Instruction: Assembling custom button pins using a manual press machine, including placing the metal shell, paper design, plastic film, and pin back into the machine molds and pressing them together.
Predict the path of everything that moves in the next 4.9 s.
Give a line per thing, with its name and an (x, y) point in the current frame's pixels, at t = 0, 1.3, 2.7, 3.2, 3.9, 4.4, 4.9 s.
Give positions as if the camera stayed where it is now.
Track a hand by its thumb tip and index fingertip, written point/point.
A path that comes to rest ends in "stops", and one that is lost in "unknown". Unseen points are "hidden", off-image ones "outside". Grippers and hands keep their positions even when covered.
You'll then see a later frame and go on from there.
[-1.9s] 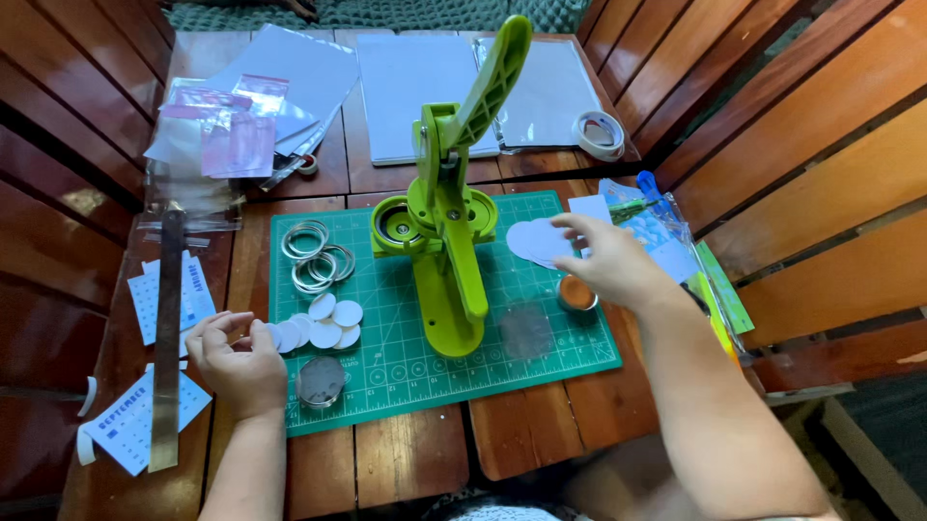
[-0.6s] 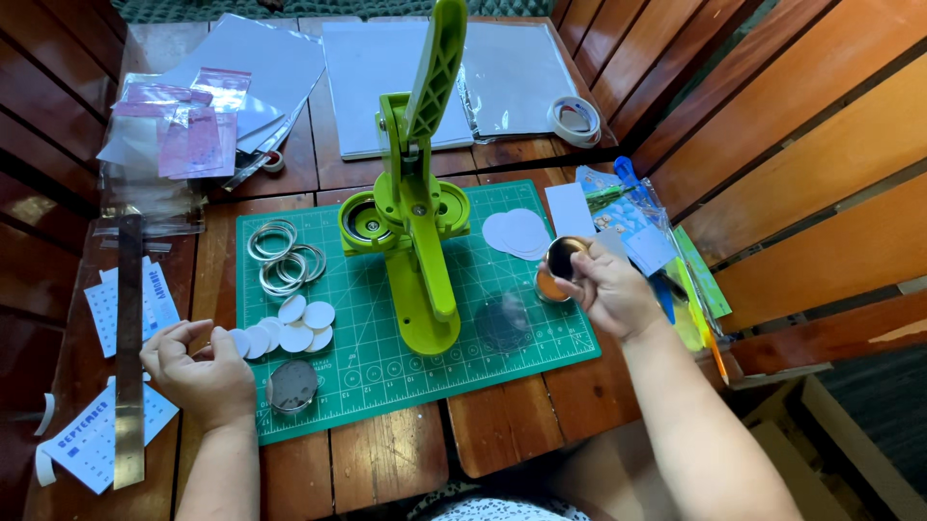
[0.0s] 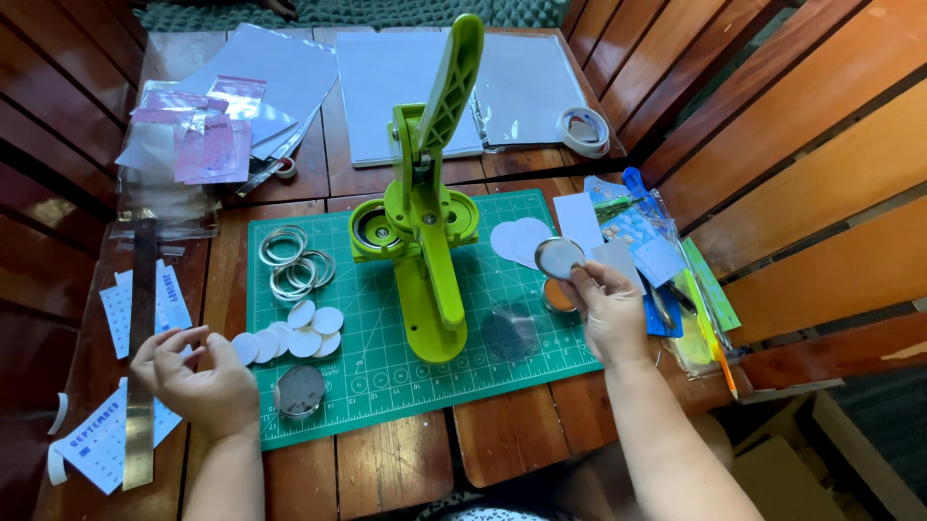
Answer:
round metal button shell: (559, 258) (528, 303) (525, 305) (548, 239) (482, 202) (470, 215) (468, 214)
left hand: (207, 338)/(206, 333) (544, 337)/(513, 268) (518, 343)/(514, 343) (478, 314)/(471, 305) (399, 268)/(353, 227) (426, 266)/(379, 210) (433, 258)/(377, 212)
right hand: (578, 276)/(583, 265) (544, 318)/(514, 300) (518, 343)/(537, 268) (523, 252)/(550, 201) (479, 229)/(469, 188) (476, 238)/(457, 202) (465, 233)/(456, 208)

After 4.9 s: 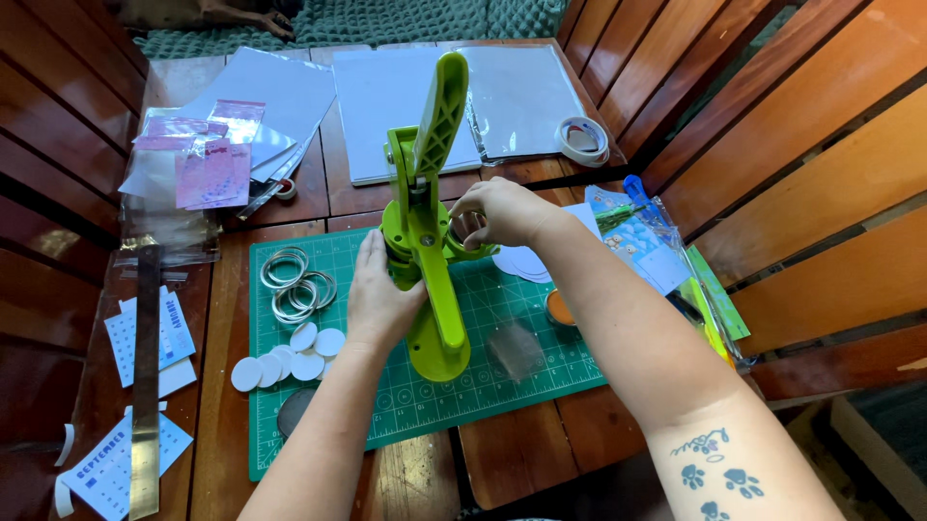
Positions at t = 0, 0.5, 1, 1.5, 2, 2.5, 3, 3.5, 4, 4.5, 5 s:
printed paper circle: (523, 260) (523, 260) (523, 260) (523, 260) (532, 256) (530, 255) (528, 255) (531, 252) (507, 271) (480, 322) (479, 319)
left hand: (433, 274)/(376, 229) (432, 276)/(377, 230) (430, 279)/(378, 234) (416, 293)/(368, 252) (418, 313)/(371, 270) (423, 313)/(378, 268) (420, 314)/(376, 270) (419, 317)/(373, 273) (446, 325)/(466, 338) (476, 334)/(458, 319) (472, 320)/(457, 309)
right hand: (465, 247)/(455, 222) (475, 248)/(460, 222) (533, 269)/(527, 231) (532, 271)/(530, 238) (531, 270)/(532, 235) (533, 264)/(520, 237) (535, 266)/(513, 240) (532, 267)/(518, 241) (521, 283)/(526, 279) (480, 330)/(486, 314) (492, 320)/(490, 312)

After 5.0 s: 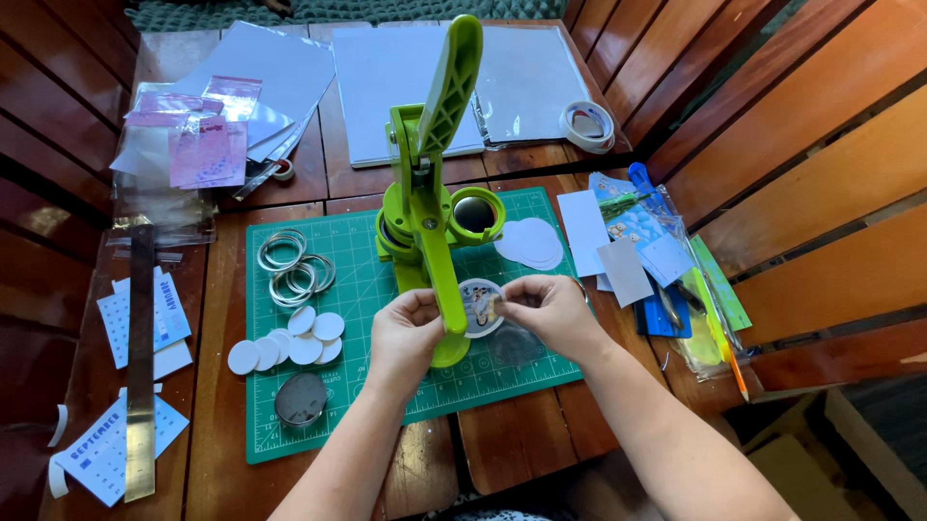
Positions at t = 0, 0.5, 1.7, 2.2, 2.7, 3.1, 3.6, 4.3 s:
printed paper circle: (478, 307) (486, 198) (471, 212) stops
clear plastic film circle: (514, 343) (514, 343) (514, 343) (513, 335) (512, 332) (514, 318) (493, 208) (474, 214)
left hand: (470, 307)/(456, 296) (440, 305)/(432, 292) (436, 333)/(428, 320) stops
right hand: (491, 308)/(489, 300) (504, 190)/(508, 183) (482, 218)/(475, 197) (545, 337)/(515, 299) (535, 326)/(523, 305) (536, 310)/(530, 303) (514, 206)/(526, 187) (494, 204)/(493, 192)

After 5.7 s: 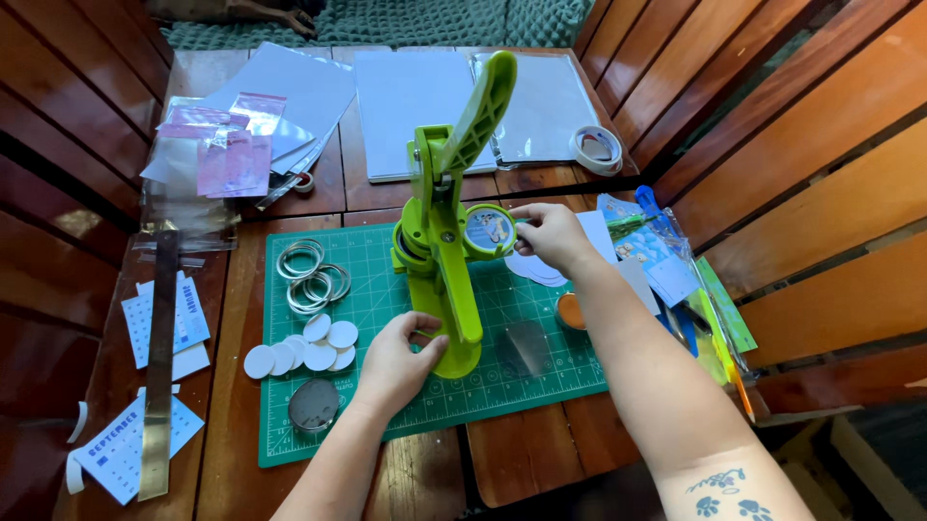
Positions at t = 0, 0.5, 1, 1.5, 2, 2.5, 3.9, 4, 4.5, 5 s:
left hand: (445, 341)/(438, 327) (447, 348)/(439, 334) (439, 340)/(437, 327) (418, 262)/(394, 209) (388, 240)/(407, 253) (459, 277)/(496, 276) (448, 238)/(484, 271) (445, 239)/(483, 271) stops
right hand: (519, 226)/(512, 215) (460, 234)/(454, 221) (484, 209)/(474, 196) (446, 245)/(448, 182) outside/(499, 12) (433, 143)/(475, 157) (486, 242)/(500, 243) (486, 245)/(497, 244) (491, 249)/(499, 247) (458, 268)/(460, 264)

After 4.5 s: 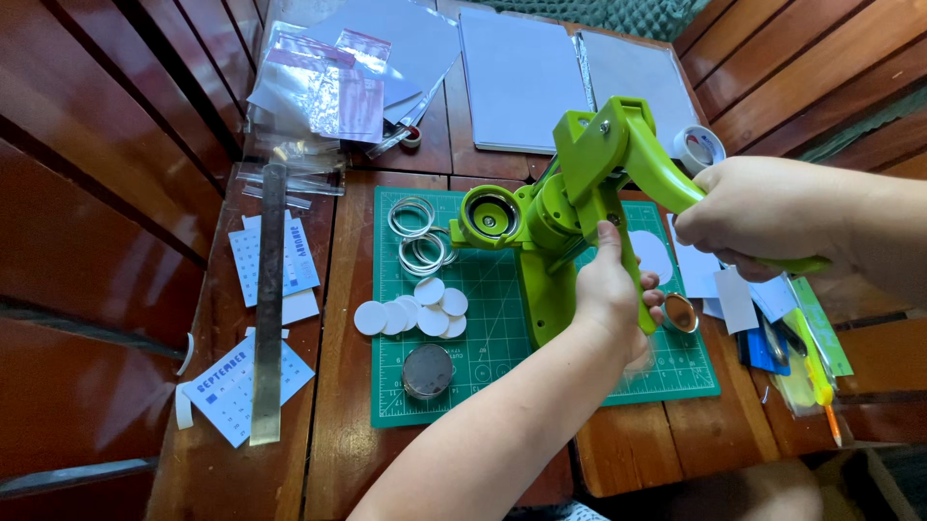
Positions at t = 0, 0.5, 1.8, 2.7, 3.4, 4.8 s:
left hand: (597, 221)/(634, 260) (595, 223)/(636, 258) (684, 194)/(632, 239) (607, 223)/(605, 259) (596, 227)/(597, 258) (412, 241)/(409, 232)
right hand: (690, 238)/(702, 238) (645, 254)/(644, 249) (657, 269)/(651, 259) (680, 177)/(619, 153) (817, 76)/(699, 94) (639, 352)/(637, 320)

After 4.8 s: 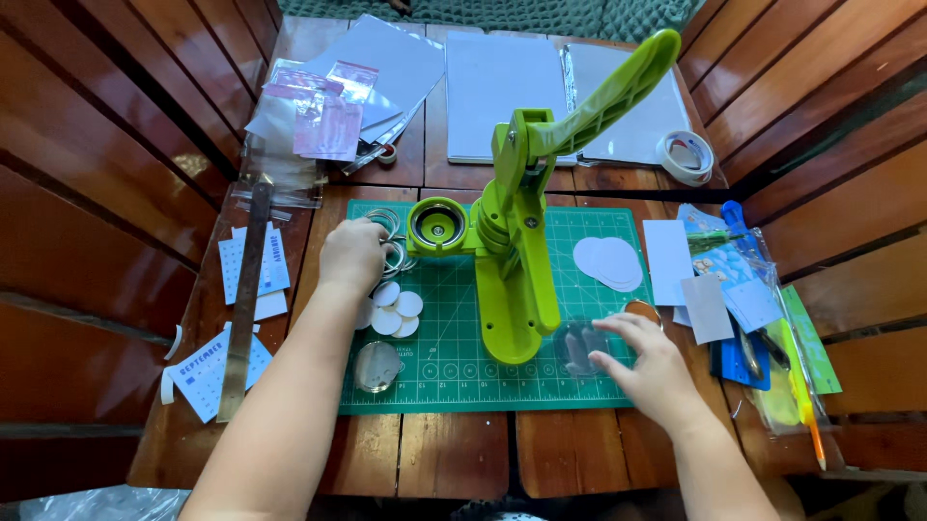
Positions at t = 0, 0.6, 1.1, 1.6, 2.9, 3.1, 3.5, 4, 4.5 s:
silver metal ring: (382, 232) (358, 211) (405, 298) (419, 315) (446, 219) stops
silver metal ring: (382, 232) (358, 211) (407, 298) (422, 315) (449, 343) stops
left hand: (388, 248)/(387, 240) (346, 222)/(347, 216) (409, 316)/(407, 311) (413, 311)/(417, 313) (437, 229)/(431, 228) (436, 237)/(432, 231) (430, 241)/(429, 239) (437, 228)/(444, 217) (446, 235)/(450, 220)
right hand: (594, 356)/(593, 324) (571, 358)/(567, 340) (412, 343)/(407, 278) (414, 344)/(411, 285) (453, 368)/(434, 324) stops

